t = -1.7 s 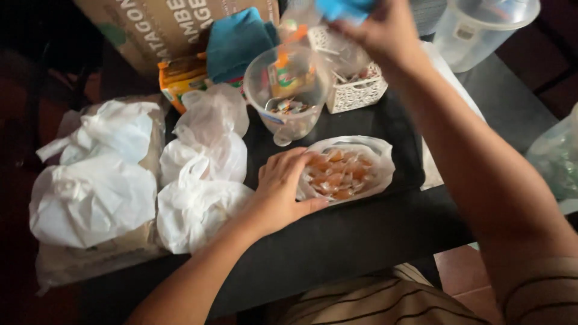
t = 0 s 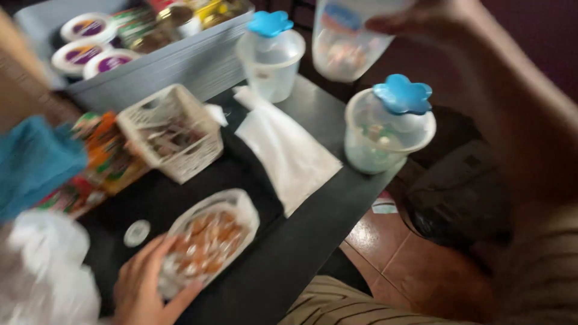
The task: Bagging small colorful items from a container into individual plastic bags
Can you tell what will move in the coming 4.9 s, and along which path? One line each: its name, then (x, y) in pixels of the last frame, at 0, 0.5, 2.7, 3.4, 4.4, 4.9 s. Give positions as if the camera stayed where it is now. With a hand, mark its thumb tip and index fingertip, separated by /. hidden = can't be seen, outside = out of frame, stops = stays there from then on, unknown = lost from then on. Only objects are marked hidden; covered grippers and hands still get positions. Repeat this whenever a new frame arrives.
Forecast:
clear plastic jar with pink candies: (350, 38) (339, 86) (319, 113) stops
clear domed lid with blue flower knob: hidden (347, 47) (327, 76) stops
clear plastic jar with blue label: (271, 74) (271, 74) (160, 89) (108, 211) (103, 193) (103, 193)
clear domed lid with blue flower knob: (271, 38) (271, 38) (163, 38) (68, 184) (155, 113) (155, 113)
open white plastic bag: (210, 242) (210, 242) (210, 242) (210, 242) (187, 256) (191, 244)
left hand: (197, 284)/(172, 238) (159, 273)/(170, 246) (185, 278)/(127, 231) (168, 271)/(72, 240) (173, 280)/(149, 254) (187, 278)/(161, 270)
right hand: (372, 33)/(377, 2) (352, 90)/(354, 25) (125, 93)/(84, 26) (43, 199)/(23, 151) (199, 233)/(189, 232) (165, 183)/(159, 176)

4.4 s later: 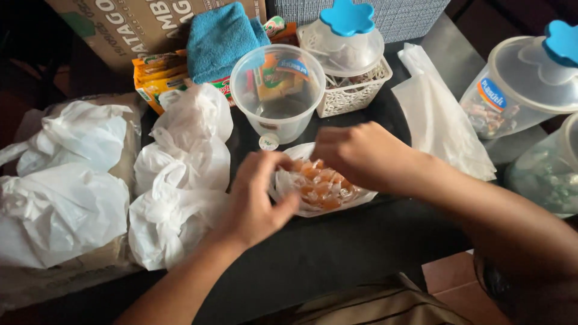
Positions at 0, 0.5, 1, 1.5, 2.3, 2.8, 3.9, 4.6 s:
clear plastic jar with blue label: (278, 95) (278, 95) (278, 95) (294, 115) (288, 110) (286, 108) (283, 108) (280, 105)
orange wrapped candy: hidden (307, 103) (284, 118) (284, 118) (284, 118) hidden hidden hidden
left hand: (299, 196)/(293, 165) (301, 201)/(286, 183) (280, 154)/(248, 120) (295, 160)/(269, 139) (291, 147)/(258, 129) (295, 154)/(254, 123) (285, 155)/(249, 120) (288, 148)/(248, 119)
right hand: (329, 169)/(321, 164) (336, 110)/(334, 101) (321, 190)/(315, 180) (330, 117)/(328, 117) (328, 177)/(329, 175) (334, 160)/(335, 164) (321, 145)/(318, 145) (311, 185)/(315, 183)

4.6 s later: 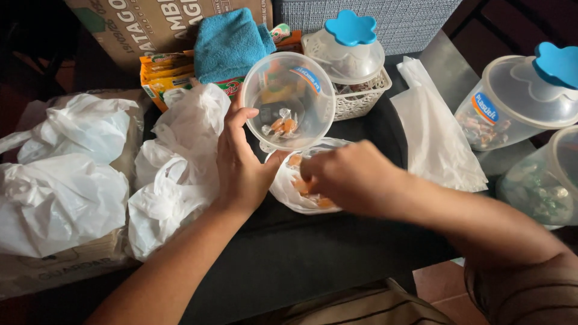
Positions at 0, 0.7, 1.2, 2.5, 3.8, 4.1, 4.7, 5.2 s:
right hand: (312, 182)/(316, 180) (313, 185)/(324, 178) (315, 136)/(314, 124) (324, 160)/(332, 164) (323, 148)/(322, 145) (317, 154)/(328, 156) (320, 177)/(311, 175) (317, 170)/(323, 171)

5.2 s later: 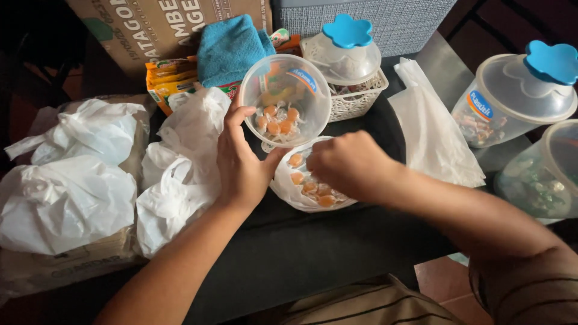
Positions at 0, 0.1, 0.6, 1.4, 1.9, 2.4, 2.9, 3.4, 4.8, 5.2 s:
right hand: (318, 170)/(323, 171) (318, 173)/(322, 173) (320, 107)/(314, 84) (333, 142)/(328, 149) (332, 159)/(340, 162) (319, 142)/(326, 142) (338, 176)/(337, 170) (323, 167)/(314, 167) (327, 198)/(322, 188) (317, 143)/(318, 129)

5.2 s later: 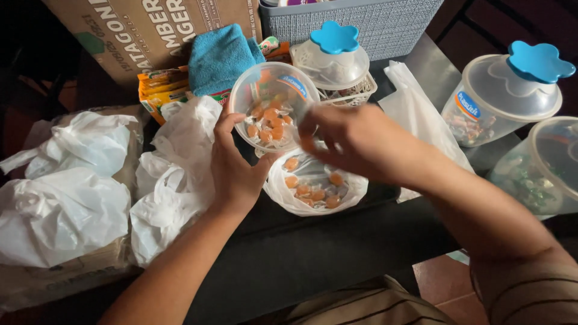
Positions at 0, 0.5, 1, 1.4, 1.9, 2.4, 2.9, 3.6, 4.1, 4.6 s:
left hand: (281, 151)/(240, 119) (278, 145)/(232, 115) (279, 146)/(231, 115) (276, 142)/(231, 110) (270, 140)/(231, 104) stops
right hand: (306, 148)/(307, 135) (298, 175)/(298, 169) (306, 139)/(301, 125) (325, 168)/(332, 162) (301, 126)/(298, 89) (287, 182)/(294, 180) (301, 184)/(303, 174) (305, 179)/(301, 176) (303, 158)/(306, 155) (316, 188)/(311, 180)

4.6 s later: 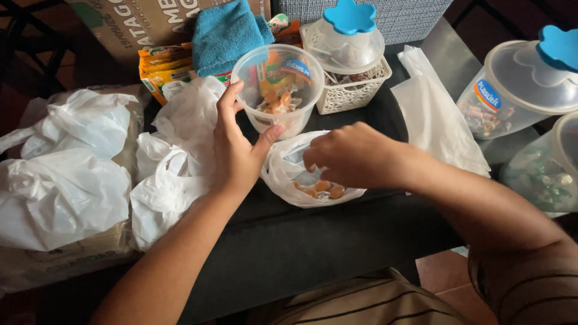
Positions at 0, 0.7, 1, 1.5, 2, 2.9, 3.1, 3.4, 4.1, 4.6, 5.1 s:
clear plastic jar with blue label: (277, 92) (288, 88) (292, 85) (293, 86) (287, 86) (282, 90) (281, 91) (280, 91) (321, 79) stops
open white plastic bag: (310, 171) (310, 171) (310, 171) (310, 171) (310, 171) (310, 171) (310, 171) (310, 171) (318, 172) (349, 148) (358, 114)
left hand: (281, 125)/(238, 84) (285, 123)/(240, 81) (282, 126)/(240, 86) (285, 123)/(239, 81) (282, 123)/(240, 82) (279, 126)/(239, 87) (279, 127)/(239, 87) (281, 128)/(240, 88) (362, 160)/(366, 157) (349, 122)/(348, 115) (275, 64)/(273, 46)
right hand: (324, 177)/(319, 168) (307, 110)/(309, 97) (335, 180)/(333, 178) (325, 152)/(324, 142) (310, 185)/(307, 181) (284, 187)/(285, 180) (299, 176)/(302, 171) (307, 106)/(306, 72) (391, 100)/(389, 103) (364, 153)/(378, 117) (428, 108)/(422, 107)

